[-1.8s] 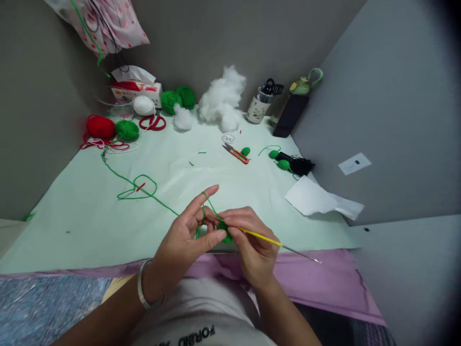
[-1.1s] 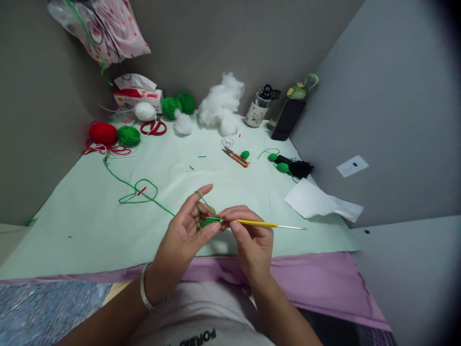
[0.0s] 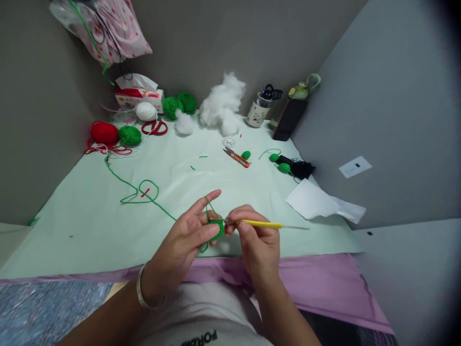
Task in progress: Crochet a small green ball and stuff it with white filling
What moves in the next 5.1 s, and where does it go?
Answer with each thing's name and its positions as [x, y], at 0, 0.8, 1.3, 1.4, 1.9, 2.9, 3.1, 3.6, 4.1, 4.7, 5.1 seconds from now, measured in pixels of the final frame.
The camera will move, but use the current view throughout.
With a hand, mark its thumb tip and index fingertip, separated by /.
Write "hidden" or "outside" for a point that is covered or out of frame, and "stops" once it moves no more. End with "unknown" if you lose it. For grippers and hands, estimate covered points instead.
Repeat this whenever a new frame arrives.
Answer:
yellow-handled crochet hook: [261, 224] [263, 215] [279, 225] [281, 235] [262, 260] [264, 215] [265, 211] [276, 229] [244, 279] [256, 250] [257, 223]
left hand: [221, 221]/[220, 191] [222, 222]/[223, 197] [220, 225]/[221, 199] [219, 225]/[220, 200] [223, 222]/[221, 194] [219, 221]/[227, 201] [221, 228]/[225, 202] [214, 227]/[223, 202] [223, 225]/[217, 193] [222, 223]/[220, 196] [219, 218]/[224, 197]
right hand: [240, 221]/[233, 220] [248, 212]/[240, 217] [251, 221]/[238, 227] [249, 228]/[235, 230] [232, 233]/[223, 228] [242, 213]/[234, 216] [249, 209]/[240, 216] [244, 225]/[231, 230] [218, 238]/[208, 236] [224, 231]/[216, 222] [238, 216]/[227, 218]

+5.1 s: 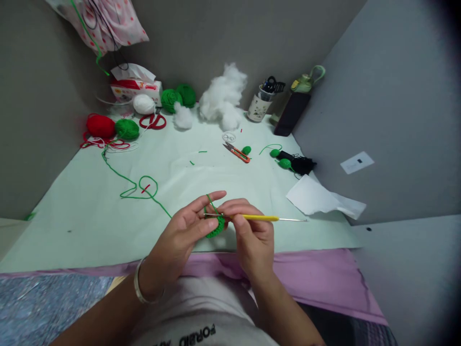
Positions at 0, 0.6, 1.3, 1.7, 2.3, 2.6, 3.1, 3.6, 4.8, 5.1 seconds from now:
yellow-handled crochet hook: [259, 218] [267, 206] [249, 279] [259, 256] [274, 222] [281, 226] [260, 233] [261, 220] [247, 285] [261, 258]
small green crochet piece with trailing yarn: [216, 226] [213, 226] [214, 224] [219, 223] [211, 222] [210, 221] [213, 221] [219, 226] [212, 217] [218, 222]
left hand: [219, 214]/[224, 192] [218, 223]/[222, 196] [214, 223]/[220, 196] [223, 221]/[224, 193] [217, 217]/[219, 189] [213, 217]/[218, 192] [224, 220]/[223, 193] [221, 216]/[229, 196] [220, 219]/[221, 193] [225, 222]/[227, 195]
right hand: [239, 212]/[228, 214] [250, 207]/[237, 215] [224, 236]/[212, 228] unknown

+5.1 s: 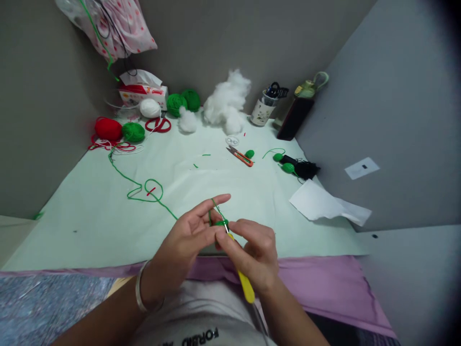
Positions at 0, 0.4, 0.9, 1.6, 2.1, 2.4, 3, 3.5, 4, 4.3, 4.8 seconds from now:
yellow-handled crochet hook: [266, 263] [284, 228] [275, 223] [267, 217] [274, 223] [274, 215] [281, 222] [279, 268] [267, 238] [272, 230] [273, 216]
small green crochet piece with trailing yarn: [222, 225] [215, 221] [222, 229] [226, 236] [228, 235] [223, 234] [219, 232] [220, 234] [226, 240] [230, 247] [221, 232]
left hand: [229, 225]/[230, 198] [223, 219]/[227, 197] [226, 221]/[230, 192] [232, 234]/[233, 200] [224, 226]/[228, 193] [224, 228]/[226, 197] [223, 230]/[226, 200] [225, 232]/[229, 204] [228, 228]/[226, 191] [230, 241]/[230, 197] [229, 236]/[226, 196]

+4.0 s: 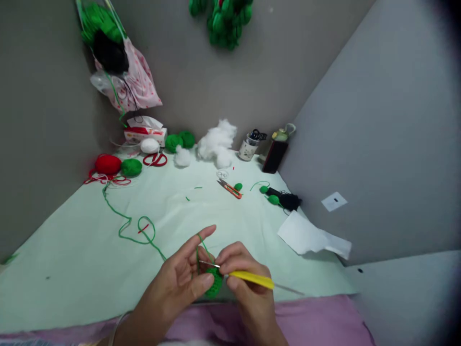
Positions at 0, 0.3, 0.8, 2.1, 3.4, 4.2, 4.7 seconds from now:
yellow-handled crochet hook: [251, 278] [254, 269] [255, 254] outside [253, 268] [269, 272] [263, 274]
small green crochet piece with trailing yarn: [213, 282] [216, 289] [209, 272] [207, 269] [211, 277] [208, 274] [209, 269]
left hand: [215, 268]/[215, 228] [217, 282]/[218, 234] [217, 276]/[214, 232] [213, 268]/[210, 231] [215, 267]/[221, 243] [209, 273]/[217, 246] [212, 267]/[215, 236]
right hand: [227, 276]/[220, 271] [231, 272]/[224, 272] [239, 253]/[229, 260] [211, 286]/[207, 280] [237, 262]/[227, 265] [241, 268]/[227, 270] unknown

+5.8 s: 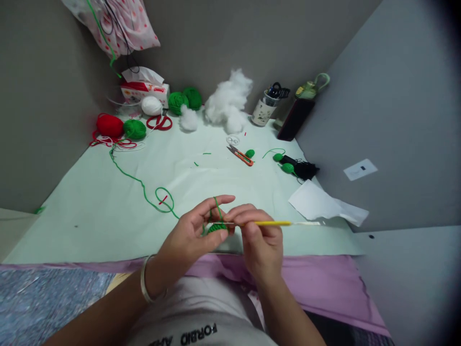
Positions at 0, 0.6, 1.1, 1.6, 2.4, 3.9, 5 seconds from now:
yellow-handled crochet hook: [269, 223] [273, 216] [283, 258] [278, 240] [269, 212] hidden [216, 164]
small green crochet piece with trailing yarn: [218, 229] [219, 233] [216, 227] [212, 225] [217, 228] [213, 163] [226, 160]
left hand: [230, 230]/[234, 200] [224, 231]/[228, 204] [218, 228]/[228, 203] [220, 218]/[226, 200] [221, 216]/[226, 203] [205, 146]/[202, 151] [198, 153]/[194, 156]
right hand: [249, 220]/[237, 223] [256, 215]/[243, 222] [241, 243]/[226, 237] [248, 229]/[236, 225] [251, 209]/[239, 214] [211, 157]/[212, 158] [228, 158]/[222, 155]

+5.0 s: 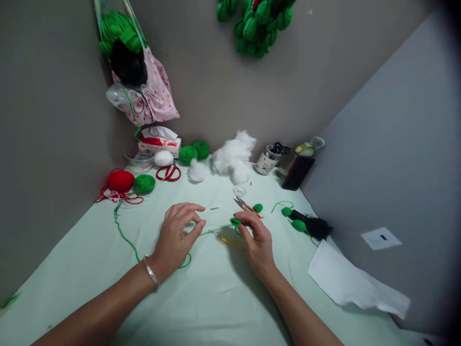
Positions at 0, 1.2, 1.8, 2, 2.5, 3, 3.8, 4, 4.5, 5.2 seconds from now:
small green crochet piece with trailing yarn: [236, 224] [214, 238] [209, 235] [209, 233] [204, 249] [193, 247] [193, 247] [193, 247] [192, 247] [208, 235]
small clump of white filling: [196, 171] [196, 171] [196, 171] [196, 171] [196, 171] [202, 177] [176, 204] [166, 206] [168, 225] [186, 244]
left hand: [208, 224]/[204, 227] [212, 241]/[206, 245] [208, 238]/[202, 237] [209, 236]/[208, 231] [201, 201]/[205, 190] [205, 176]/[203, 173] [182, 201]/[180, 196] [169, 195]/[169, 194] [180, 203]/[167, 208] [204, 228]/[201, 228]
right hand: [239, 224]/[232, 221] [215, 242]/[221, 258] [231, 229]/[228, 248] [217, 238]/[219, 236] [216, 247]/[209, 253] [226, 228]/[220, 222] [206, 193]/[208, 194] [219, 166]/[219, 164] [191, 248]/[181, 231] [204, 235]/[204, 229]

